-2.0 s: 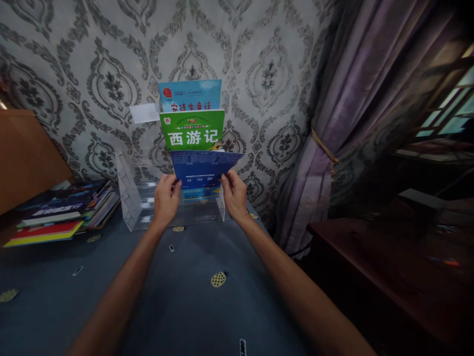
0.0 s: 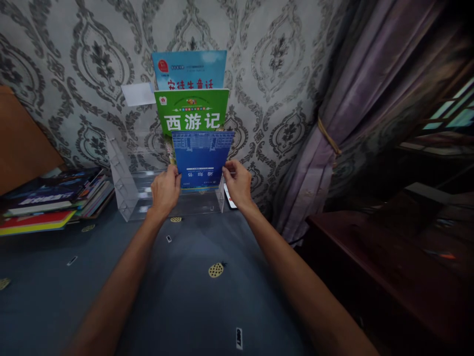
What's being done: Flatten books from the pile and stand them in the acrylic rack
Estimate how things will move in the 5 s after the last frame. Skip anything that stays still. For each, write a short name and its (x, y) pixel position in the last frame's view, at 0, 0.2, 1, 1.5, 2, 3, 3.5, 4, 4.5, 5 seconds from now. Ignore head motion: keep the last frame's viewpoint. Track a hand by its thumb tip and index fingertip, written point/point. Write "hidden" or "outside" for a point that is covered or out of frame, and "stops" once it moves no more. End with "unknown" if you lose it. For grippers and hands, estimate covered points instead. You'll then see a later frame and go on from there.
left hand: (178, 176)/(179, 174) (179, 175)/(178, 174) (179, 172)/(168, 145) (178, 167)/(176, 152) (176, 164)/(178, 171) (181, 172)/(180, 172) stops

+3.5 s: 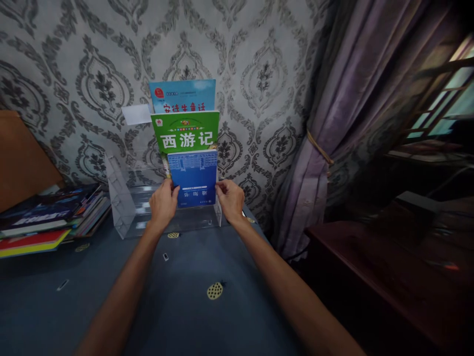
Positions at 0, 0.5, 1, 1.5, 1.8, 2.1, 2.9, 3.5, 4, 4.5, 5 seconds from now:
dark blue military sports book: (44, 210) (44, 210) (44, 210) (44, 210) (44, 210) (44, 210) (44, 210) (44, 210) (44, 210) (31, 215) (50, 211)
left hand: (177, 187)/(175, 187) (177, 188)/(176, 188) (177, 189)/(177, 189) (177, 189)/(177, 189) (176, 189)/(176, 187) (176, 190)/(177, 187) (177, 190)/(175, 189) (177, 191)/(175, 188) (172, 196)/(171, 185) (83, 205)/(73, 198) (73, 215)/(53, 214)
right hand: (217, 186)/(214, 186) (216, 186)/(218, 185) (216, 186)/(219, 185) (217, 186)/(217, 175) (218, 185)/(216, 172) (218, 186)/(216, 172) (219, 188)/(220, 173) (225, 185)/(225, 171) (216, 178)/(212, 166) (163, 238)/(155, 237) (157, 263)/(155, 266)

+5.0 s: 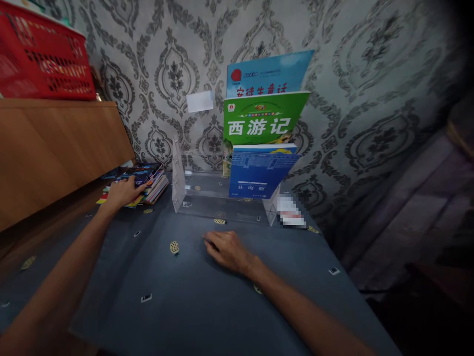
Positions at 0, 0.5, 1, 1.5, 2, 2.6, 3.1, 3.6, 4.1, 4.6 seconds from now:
dark blue military sports book: (133, 179) (131, 182) (131, 181) (131, 184) (140, 197) (167, 236) (179, 250) (202, 261) (210, 267) (233, 302)
left hand: (146, 185)/(134, 182) (138, 197)/(132, 187) (134, 197)/(130, 196) (126, 203)/(135, 191) (132, 220)/(144, 202) (169, 262)/(182, 249) (167, 229)/(166, 223) (179, 242)/(173, 243) (194, 241)/(192, 239) (212, 274)/(212, 264)
right hand: (207, 242)/(205, 244) (207, 241)/(205, 245) (207, 241)/(205, 244) (207, 241)/(206, 245) (207, 241)/(209, 248) (207, 237)/(206, 242) (209, 232)/(207, 237) (231, 228)/(227, 231) (244, 264)/(241, 266) (257, 250)/(254, 254)

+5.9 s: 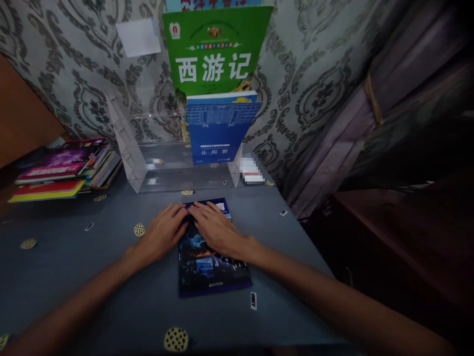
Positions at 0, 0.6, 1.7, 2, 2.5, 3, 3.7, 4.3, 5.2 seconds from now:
dark blue military sports book: (211, 247) (212, 249) (211, 241) (212, 244) (208, 241) (206, 242) (176, 231) stops
left hand: (186, 222)/(191, 216) (189, 216)/(190, 216) (226, 291)/(257, 295) (206, 262)/(218, 248) (188, 281)/(204, 229) (198, 259)/(203, 228) (214, 228)/(206, 216) (215, 222)/(207, 217) (210, 230)/(205, 218)
right hand: (197, 222)/(187, 213) (219, 209)/(212, 203) (221, 206)/(215, 203) (208, 221)/(202, 212) (192, 303)/(181, 244) (212, 299)/(210, 246) (232, 202)/(228, 193) (233, 204)/(226, 198) (227, 217)/(219, 213)

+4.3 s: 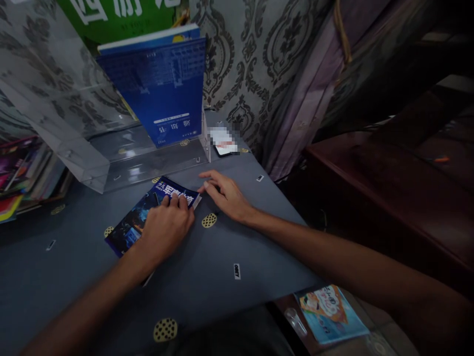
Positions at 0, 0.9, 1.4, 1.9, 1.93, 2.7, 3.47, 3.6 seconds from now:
left hand: (189, 206)/(182, 202) (185, 215)/(181, 204) (144, 282)/(152, 232) (147, 266)/(159, 239) (147, 266)/(159, 239) (144, 266)/(156, 249) (141, 263)/(155, 250) (141, 250)/(154, 240)
right hand: (204, 183)/(196, 178) (200, 197)/(193, 195) (190, 202)/(181, 194) (187, 203)/(178, 195) (187, 204)/(178, 196) (174, 247)/(158, 248) (171, 284)/(165, 286) (170, 285)/(162, 287)

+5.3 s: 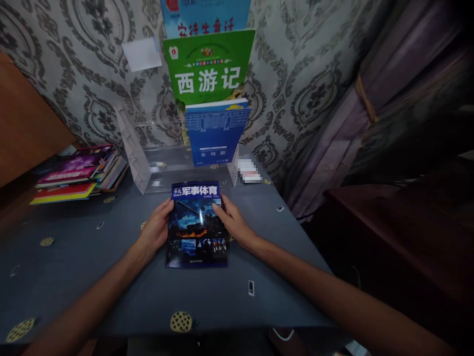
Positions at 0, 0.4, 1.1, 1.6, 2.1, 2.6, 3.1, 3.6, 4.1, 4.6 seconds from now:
dark blue military sports book: (197, 223) (192, 214) (202, 194) (201, 200) (204, 190) (215, 167) (214, 134) (213, 114) (214, 118) (211, 120)
left hand: (180, 200)/(180, 197) (172, 189)/(174, 189) unknown
right hand: (211, 203)/(209, 192) (206, 218)/(200, 219) (218, 204)/(212, 191) (223, 213)/(215, 192) (224, 201)/(222, 193) (232, 172)/(233, 161) (233, 141)/(231, 127) (233, 125)/(234, 104) (233, 129)/(232, 118) (232, 131)/(233, 127)

